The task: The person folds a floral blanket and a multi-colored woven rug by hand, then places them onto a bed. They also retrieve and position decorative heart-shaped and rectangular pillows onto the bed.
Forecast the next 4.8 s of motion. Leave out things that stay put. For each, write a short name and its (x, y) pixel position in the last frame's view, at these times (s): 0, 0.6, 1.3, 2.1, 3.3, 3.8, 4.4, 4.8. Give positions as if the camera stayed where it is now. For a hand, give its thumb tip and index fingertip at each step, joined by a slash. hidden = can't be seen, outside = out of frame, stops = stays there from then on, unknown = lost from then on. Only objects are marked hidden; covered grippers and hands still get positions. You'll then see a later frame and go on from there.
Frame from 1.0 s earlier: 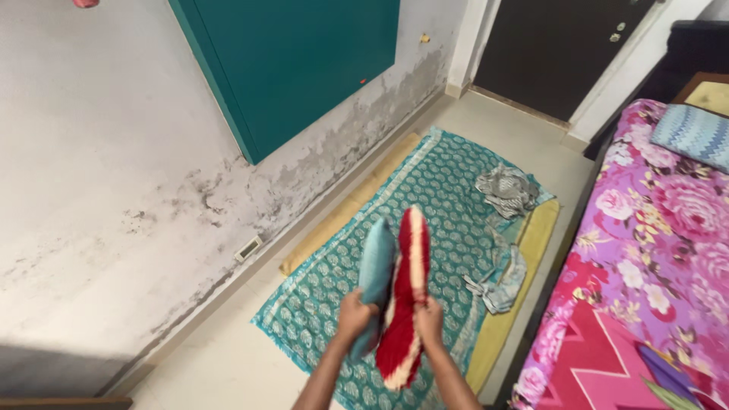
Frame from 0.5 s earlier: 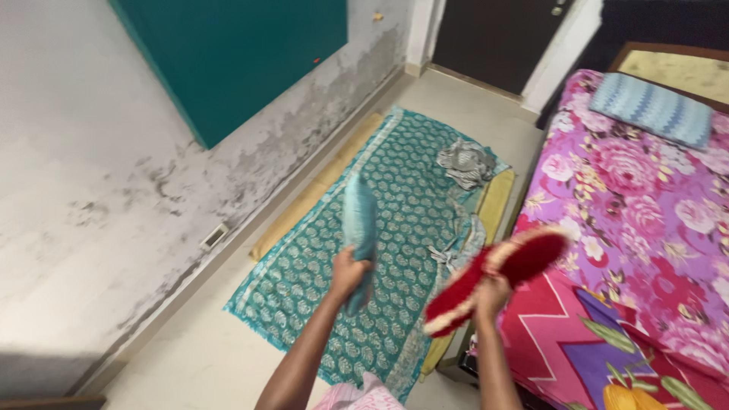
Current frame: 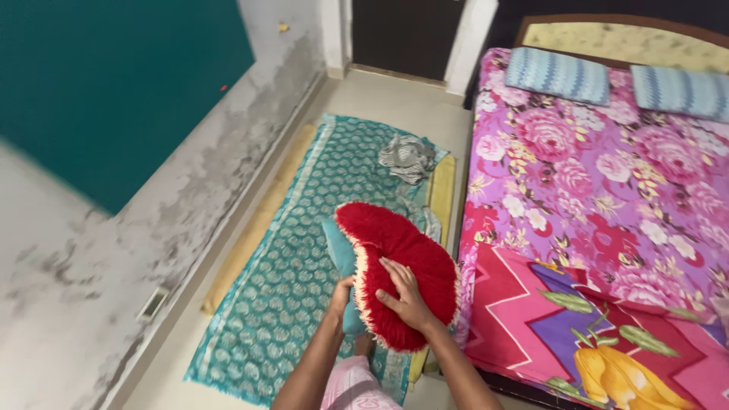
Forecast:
teal HOME cushion: (343, 271) (383, 204) (460, 171) (481, 167) (505, 140) (514, 128) (527, 144) (537, 134)
red heart-shaped pillow: (399, 273) (428, 184) (532, 161) (557, 127) (549, 135) (560, 130) (574, 140) (615, 134)
left hand: (358, 278)/(373, 276) (393, 202)/(408, 200) (472, 161)/(471, 156) (505, 137)/(513, 131) (546, 89)/(550, 89) (551, 88)/(556, 87) (542, 104)/(554, 103) (606, 122)/(605, 130)
right hand: (376, 294)/(383, 261) (399, 246)/(420, 202) (561, 185)/(569, 172) (538, 120)/(530, 108) (543, 165)/(536, 171) (562, 155)/(557, 160) (580, 151)/(580, 161) (612, 143)/(612, 153)

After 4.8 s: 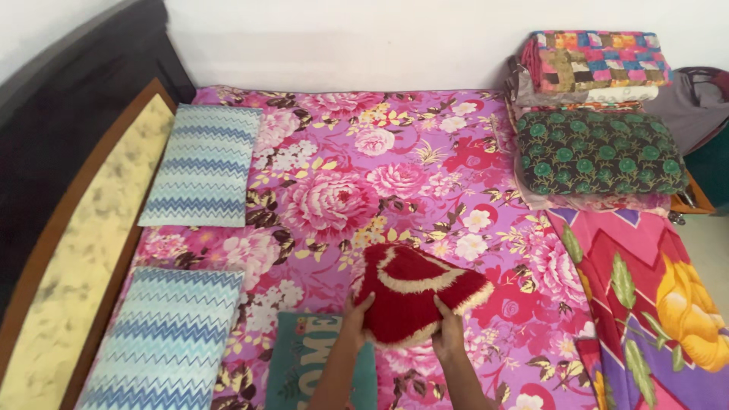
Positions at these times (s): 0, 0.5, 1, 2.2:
teal HOME cushion: (316, 367) (316, 367) (316, 367) (304, 352)
red heart-shaped pillow: (415, 290) (403, 260) (400, 268) (398, 265)
left hand: (371, 294)/(359, 285) (371, 294)/(357, 279) (370, 336)/(368, 309) (299, 348)/(264, 343)
right hand: (437, 297)/(436, 291) (420, 286)/(432, 288) (397, 329)/(434, 312) (346, 350)/(351, 317)

